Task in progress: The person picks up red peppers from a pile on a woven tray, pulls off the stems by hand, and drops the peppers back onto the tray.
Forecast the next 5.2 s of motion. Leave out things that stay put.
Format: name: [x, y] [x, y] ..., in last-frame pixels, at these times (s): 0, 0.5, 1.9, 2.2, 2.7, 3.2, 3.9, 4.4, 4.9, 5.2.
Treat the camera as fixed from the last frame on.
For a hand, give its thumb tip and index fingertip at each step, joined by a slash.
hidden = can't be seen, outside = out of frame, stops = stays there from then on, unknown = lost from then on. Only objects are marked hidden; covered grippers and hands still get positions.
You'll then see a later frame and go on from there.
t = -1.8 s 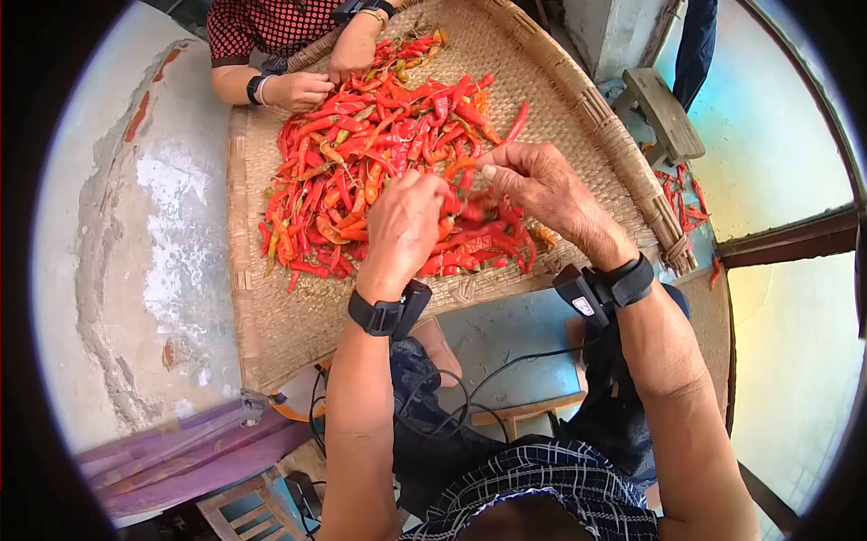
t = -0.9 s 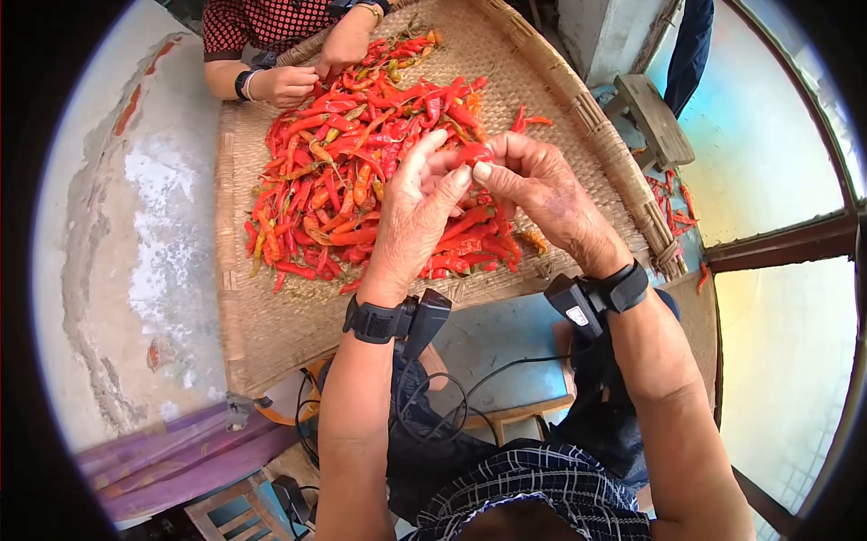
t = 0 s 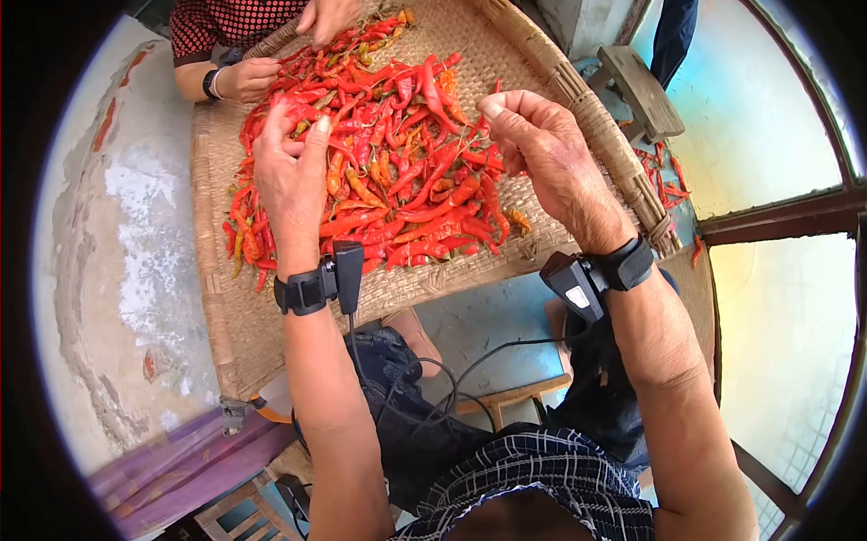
curved red pepper: hidden hidden hidden hidden hidden hidden hidden [447, 149] [463, 130] hidden
left hand: [310, 118]/[298, 118] [433, 155]/[423, 154] [423, 151]/[422, 151] [387, 141]/[390, 136] [441, 185]/[440, 168] [407, 188]/[391, 155] [278, 152]/[241, 130] [411, 171]/[406, 173] [403, 152]/[413, 146] [373, 137]/[372, 126]
right hand: [492, 105]/[486, 121] [470, 126]/[468, 139] [462, 141]/[475, 150] [434, 197]/[445, 194] [468, 160]/[482, 161] [480, 167]/[462, 136] [459, 117]/[458, 117] [465, 147]/[469, 145] [438, 188]/[444, 177] [483, 143]/[487, 131]

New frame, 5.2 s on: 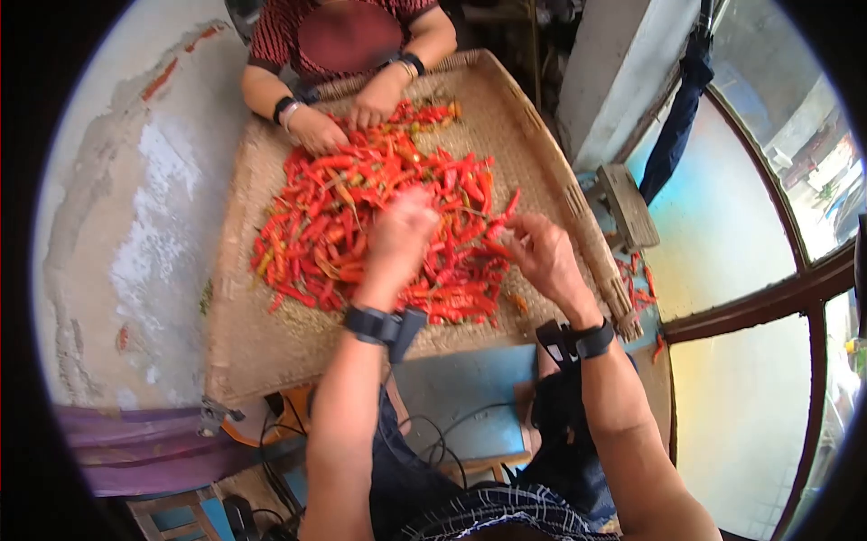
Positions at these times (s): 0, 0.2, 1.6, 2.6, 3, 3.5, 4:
left hand: [427, 212]/[425, 201] [475, 249]/[481, 228] [474, 234]/[470, 224] [418, 204]/[407, 184] [463, 231]/[457, 230] [475, 245]/[470, 230] [466, 273]/[438, 278]
right hand: [510, 238]/[512, 229] [514, 251]/[518, 243] [526, 215]/[523, 226] [550, 197]/[537, 207] [524, 213]/[514, 234] [502, 214]/[497, 234] [519, 212]/[511, 223]

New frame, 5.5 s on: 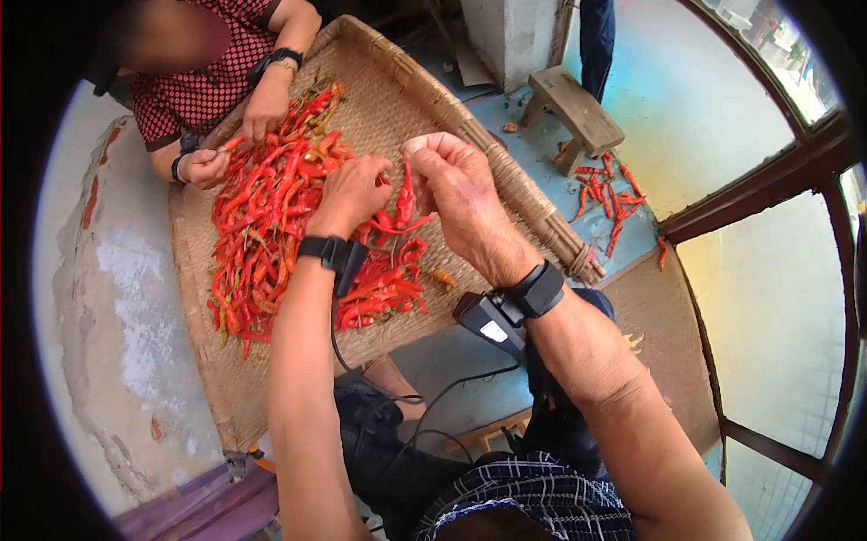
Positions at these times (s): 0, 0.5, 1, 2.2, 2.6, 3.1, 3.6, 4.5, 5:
red pepper: hidden hidden hidden [345, 281] [348, 263] [245, 210] hidden hidden hidden
left hand: [386, 185]/[382, 158] [300, 245]/[302, 232] [313, 243]/[311, 226] [330, 267]/[329, 262] [289, 236]/[302, 218] [268, 228]/[274, 216] [342, 253]/[342, 242] [353, 262]/[344, 255] [263, 229]/[260, 220]
right hand: [409, 145]/[409, 162] [371, 198]/[374, 215] [329, 229]/[339, 245] [351, 275]/[359, 263] [352, 247]/[362, 257] [382, 179]/[374, 192] [358, 253]/[369, 241] [370, 256]/[376, 243] [391, 213]/[397, 190]

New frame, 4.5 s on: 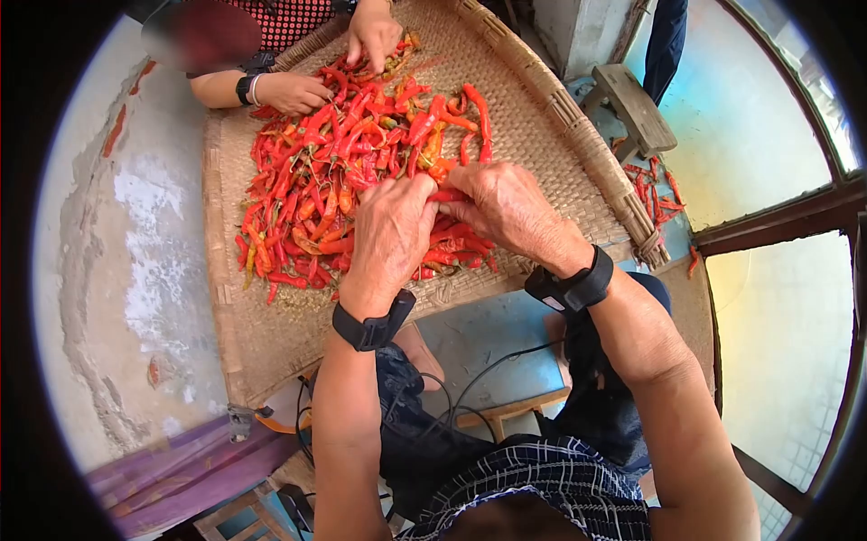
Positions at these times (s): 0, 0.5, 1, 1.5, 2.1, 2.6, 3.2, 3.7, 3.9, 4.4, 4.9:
red pepper: hidden hidden hidden hidden [387, 203] [312, 111] hidden hidden hidden hidden hidden
long orange-red pepper: hidden hidden hidden hidden hidden hidden [434, 143] [469, 145] [445, 120] hidden hidden
left hand: [432, 204]/[424, 195] [333, 153]/[327, 146] [470, 123]/[484, 99] [376, 232]/[405, 190] [397, 218]/[386, 205] [310, 141]/[295, 136] [418, 167]/[411, 161] [438, 185]/[432, 156] [398, 152]/[391, 135] [443, 172]/[441, 159] [447, 183]/[439, 177]
right hand: [452, 201]/[460, 189] [490, 158]/[496, 138] [548, 96]/[542, 99] [513, 130]/[515, 138] [391, 186]/[413, 210] [494, 95]/[484, 104] [458, 164]/[458, 167] [501, 105]/[502, 120] [529, 100]/[520, 113] [585, 97]/[562, 95] [529, 131]/[527, 149]

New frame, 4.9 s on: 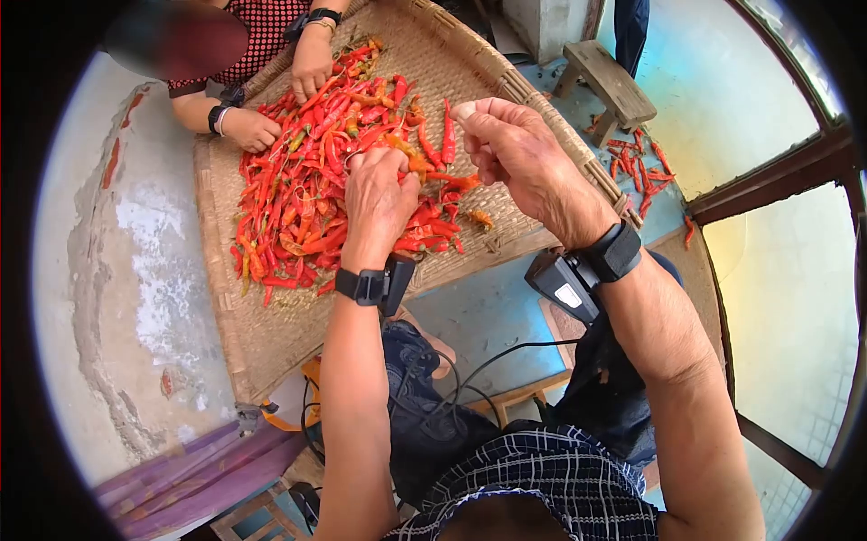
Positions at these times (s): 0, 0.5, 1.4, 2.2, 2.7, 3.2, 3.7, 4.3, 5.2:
yellow-orange pepper: [408, 153] [351, 121] hidden hidden hidden hidden hidden hidden hidden
straight pointed red pepper: [448, 135] [448, 135] [406, 120] hidden hidden hidden hidden hidden hidden
thin curved red pepper: [429, 146] [429, 146] hidden [451, 153] hidden hidden hidden hidden hidden
left hand: [407, 174]/[399, 170] [352, 143]/[342, 133] [402, 163]/[405, 162] [440, 173]/[432, 166] [384, 151]/[379, 143] [404, 160]/[400, 146] [378, 193]/[375, 166] [281, 153]/[262, 144] [329, 156]/[314, 145]
right hand: [460, 112]/[463, 130] [481, 90]/[480, 103] [424, 154]/[439, 160] [474, 90]/[473, 107] [467, 95]/[469, 112] [442, 96]/[445, 110] [384, 204]/[395, 185] [422, 146]/[430, 152] [451, 97]/[449, 107]

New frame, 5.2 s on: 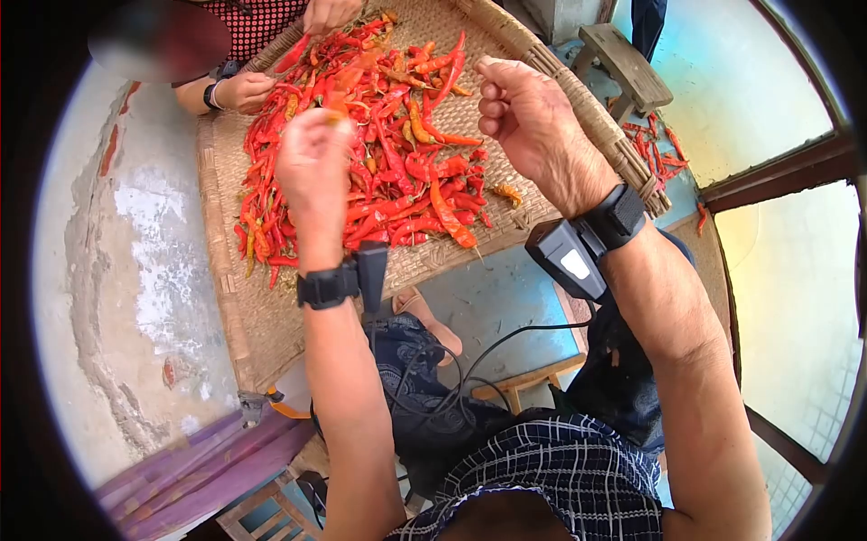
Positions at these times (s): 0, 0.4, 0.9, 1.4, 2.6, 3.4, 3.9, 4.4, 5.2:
yellow-orange pepper: [417, 124] [413, 121] [408, 116] [297, 88] hidden hidden hidden hidden hidden
large long red pepper: hidden hidden hidden hidden hidden [390, 117] [439, 97] hidden hidden
left hand: [347, 123]/[330, 112] [408, 138]/[416, 119] [403, 136]/[407, 119] [308, 107]/[306, 95] [287, 119]/[281, 112] [394, 118]/[390, 113] [418, 143]/[416, 139] [296, 116]/[307, 111] [390, 128]/[394, 120]
right hand: [483, 63]/[481, 74] [474, 70]/[477, 84] [450, 99]/[453, 128] [480, 75]/[483, 97] [447, 99]/[446, 112] [433, 135]/[446, 134] [425, 134]/[432, 150] [492, 80]/[486, 85] [447, 156]/[449, 138]

